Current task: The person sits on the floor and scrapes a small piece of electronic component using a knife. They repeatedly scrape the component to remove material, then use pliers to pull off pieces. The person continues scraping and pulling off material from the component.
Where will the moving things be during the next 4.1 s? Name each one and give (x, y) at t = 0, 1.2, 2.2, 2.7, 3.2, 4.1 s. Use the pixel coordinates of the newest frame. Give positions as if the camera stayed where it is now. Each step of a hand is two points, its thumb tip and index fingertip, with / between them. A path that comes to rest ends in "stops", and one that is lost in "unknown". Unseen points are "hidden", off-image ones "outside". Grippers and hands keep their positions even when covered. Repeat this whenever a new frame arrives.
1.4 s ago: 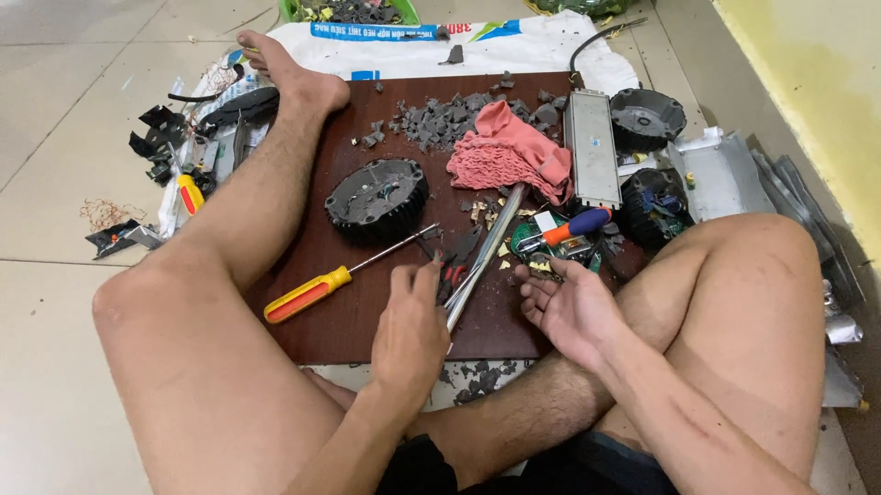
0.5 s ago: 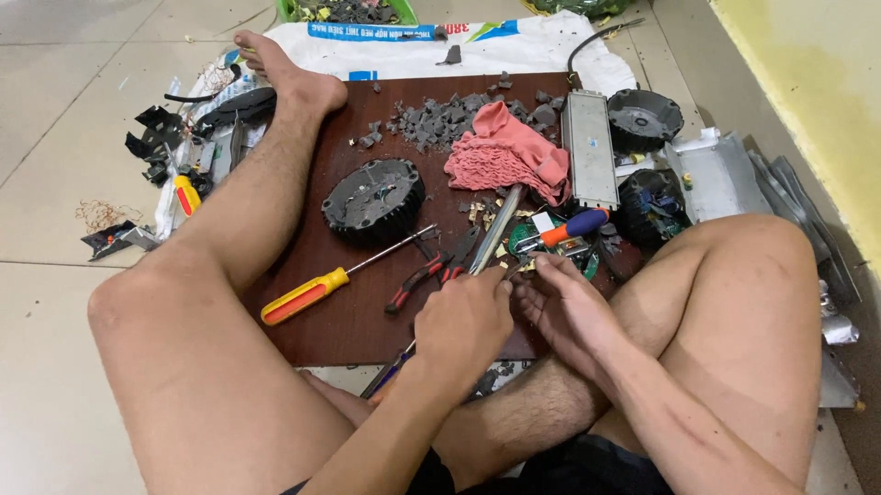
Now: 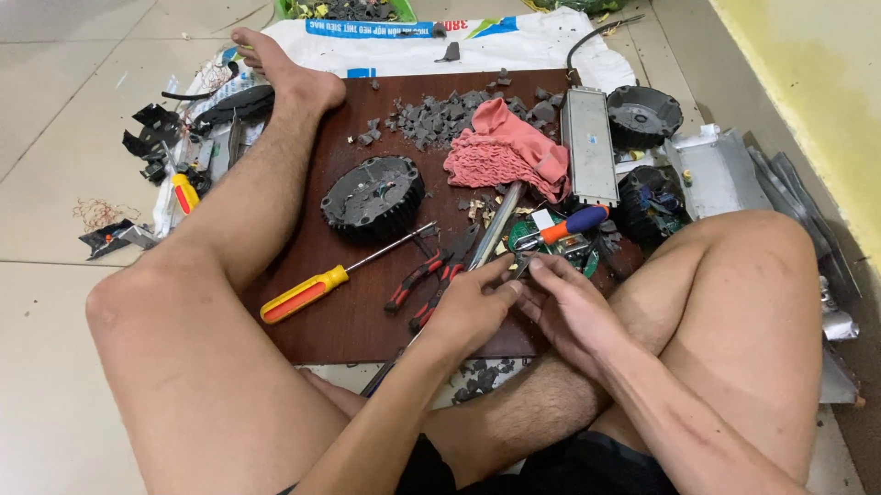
knife with wooden handle: (468, 309) (476, 289) (502, 308) (495, 298) stops
small yellow-taped electronic component: (524, 267) (541, 263) stops
left hand: (518, 288)/(513, 263) (518, 254)/(516, 243) (534, 279)/(530, 253) (502, 258)/(501, 246) (537, 276)/(537, 255) (539, 273)/(542, 254)
right hand: (533, 259)/(530, 257) (553, 252)/(539, 260) (553, 246)/(540, 271) (553, 244)/(548, 270) (559, 245)/(553, 269) (560, 246)/(549, 271)

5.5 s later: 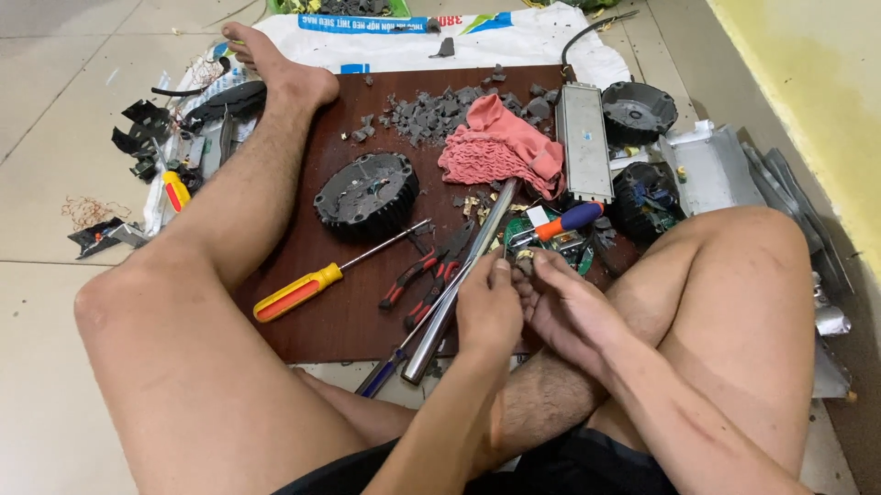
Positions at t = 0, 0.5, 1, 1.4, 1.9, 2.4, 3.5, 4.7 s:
knife with wooden handle: (496, 302) (496, 301) (494, 307) (481, 296) (487, 301) (486, 299) (493, 301) (478, 307)
small yellow-taped electronic component: (524, 258) (532, 256) (538, 269) (538, 267) (536, 269) (536, 268) (540, 265) (513, 286)
left hand: (509, 265)/(514, 251) (521, 272)/(523, 251) (523, 281)/(525, 258) (508, 268)/(509, 250) (526, 280)/(534, 263) (532, 287)/(538, 267) (511, 270)/(523, 257) (503, 303)/(505, 293)
right hand: (538, 252)/(531, 249) (544, 255)/(540, 244) (546, 259)/(531, 263) (550, 256)/(536, 270) (551, 247)/(537, 270) (554, 245)/(541, 271) (555, 238)/(546, 276) (515, 286)/(512, 292)

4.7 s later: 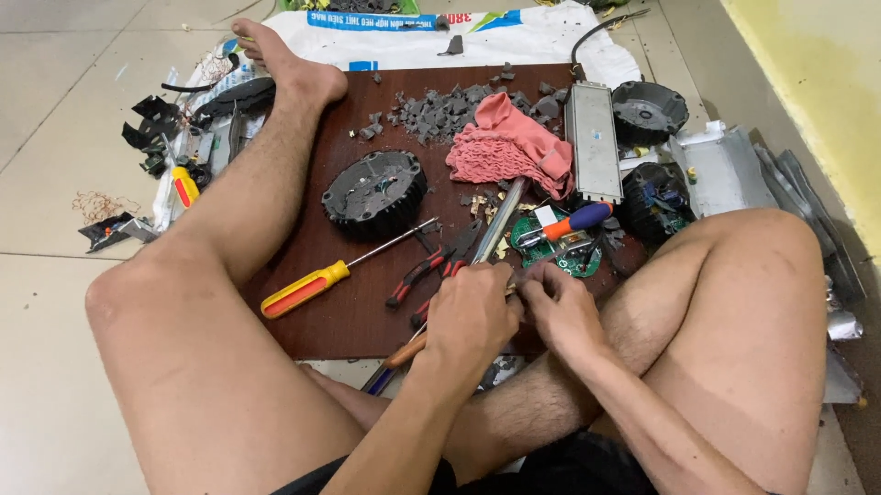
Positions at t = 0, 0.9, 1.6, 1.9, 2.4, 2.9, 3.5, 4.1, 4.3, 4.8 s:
knife with wooden handle: (482, 305) (486, 305) (461, 293) (462, 296) (462, 301) (469, 296) (463, 290) (453, 284) (462, 281) (462, 287)
small yellow-taped electronic component: (518, 285) (535, 275) (511, 262) (508, 272) (501, 284) (515, 276) (510, 258) (506, 260) (514, 262) (514, 265)
left hand: (507, 302)/(509, 291) (533, 285)/(516, 277) (510, 277)/(503, 250) (504, 289)/(505, 263) (503, 300)/(504, 276) (495, 293)/(496, 279) (523, 279)/(508, 266) (504, 275)/(484, 256) (511, 275)/(494, 252) (519, 284)/(502, 256)
right hand: (519, 285)/(516, 290) (546, 263)/(544, 265) (529, 258)/(521, 262) (524, 273)/(519, 281) (514, 285)/(507, 294) (519, 272)/(515, 290) (559, 246)/(550, 255) (562, 246)/(552, 251) (571, 241)/(557, 249) (533, 256)/(529, 263)

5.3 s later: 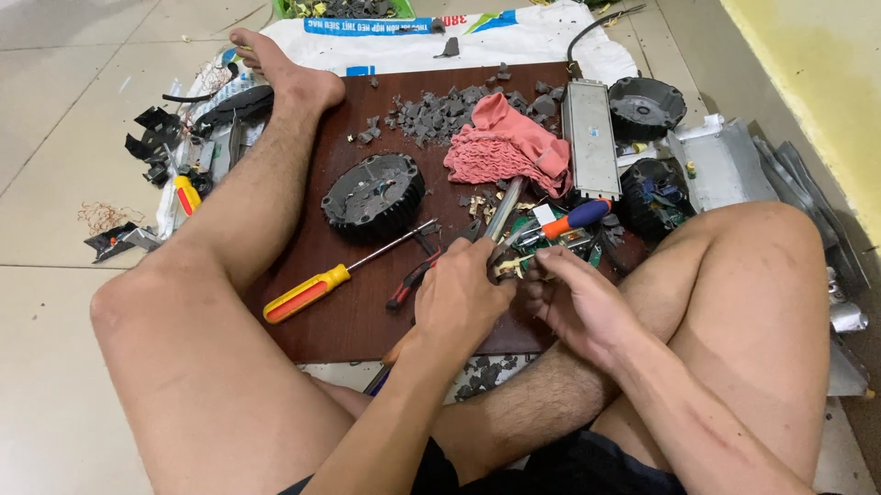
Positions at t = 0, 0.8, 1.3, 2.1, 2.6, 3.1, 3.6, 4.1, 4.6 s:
knife with wooden handle: (457, 292) (468, 275) (461, 286) (459, 290) (460, 295) (460, 297) (463, 293) (477, 282) (453, 291)
small yellow-taped electronic component: (504, 269) (505, 252) (507, 261) (508, 261) (514, 277) (504, 274) (503, 274) (518, 261) (504, 266)
left hand: (506, 285)/(495, 264) (535, 266)/(514, 251) (509, 271)/(493, 254) (504, 279)/(493, 256) (509, 282)/(491, 273) (498, 291)/(486, 271) (502, 289)/(489, 265) (527, 276)/(511, 257) (502, 283)/(491, 263)
right hand: (542, 252)/(539, 258) (582, 236)/(580, 244) (572, 244)/(568, 248) (590, 233)/(587, 236) (506, 278)/(513, 281) (528, 261)/(525, 265) (538, 254)/(540, 263) (564, 245)/(563, 253) (566, 243)/(566, 252)

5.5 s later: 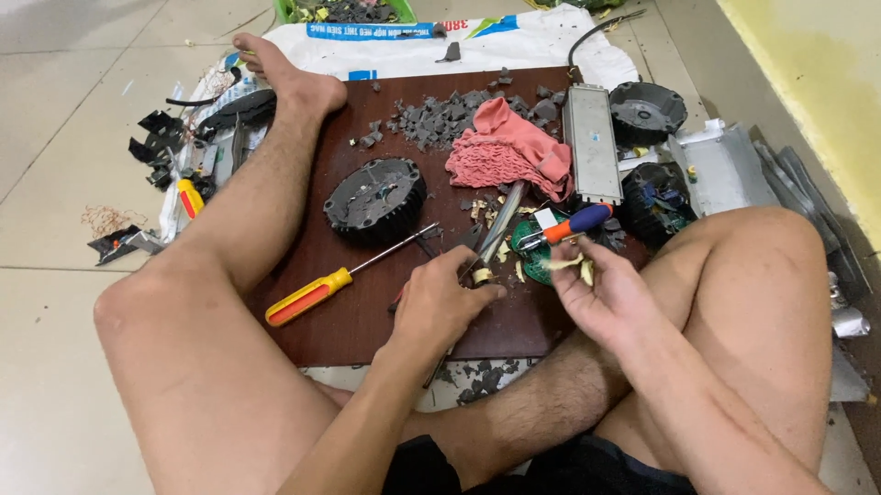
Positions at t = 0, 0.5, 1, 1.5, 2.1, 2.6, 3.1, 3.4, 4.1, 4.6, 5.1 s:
knife with wooden handle: (447, 309) (449, 304) (463, 318) (480, 346) (491, 356) (495, 361) (493, 361) (495, 363) (499, 368) (509, 370) (513, 375)
small yellow-taped electronic component: (480, 276) (509, 259) (521, 260) (544, 254) (544, 255) (541, 257) (539, 261) stops
left hand: (497, 295)/(481, 271) (501, 250)/(493, 269) (511, 252)/(511, 296) (515, 270)/(524, 296) (522, 278)/(535, 301) (525, 283)/(536, 305) (523, 283)/(535, 308) (526, 285)/(543, 312) (520, 285)/(538, 311) (527, 284)/(546, 306) (523, 288)/(547, 310)
right hand: (585, 239)/(582, 243) (517, 272)/(520, 249) (519, 267)/(516, 250) (554, 258)/(544, 243) (551, 252)/(541, 257) (550, 257)/(551, 261) (548, 257)/(546, 266) (545, 259)/(541, 267) (551, 260)/(541, 269) (549, 264)/(539, 270) (550, 264)/(542, 255)

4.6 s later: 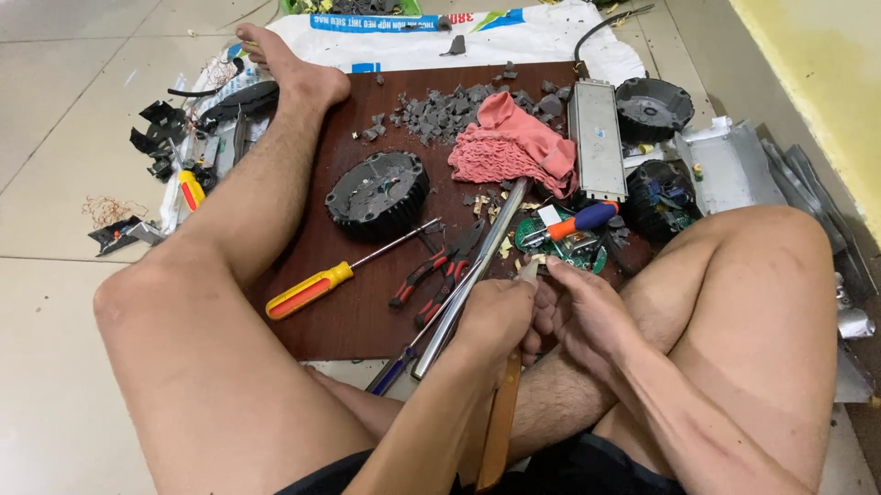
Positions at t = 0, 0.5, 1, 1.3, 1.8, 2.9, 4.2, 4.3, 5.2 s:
knife with wooden handle: (511, 367) (515, 372) (519, 374) (512, 371) (514, 372) (517, 372) (513, 345) (516, 338) (500, 375)
left hand: (531, 281)/(549, 304) (526, 285)/(550, 308) (527, 286)/(549, 310) (526, 284)/(544, 308) (530, 290)/(548, 316) (527, 283)/(548, 308) (526, 291)/(525, 312) (529, 282)/(526, 305) (526, 289)/(544, 321)
right hand: (553, 261)/(543, 268) (554, 261)/(546, 252) (554, 260)/(550, 248) (554, 256)/(551, 243) (557, 257)/(553, 244) (553, 261)/(548, 249) (537, 274)/(537, 266) (545, 273)/(539, 265) (550, 266)/(542, 254)

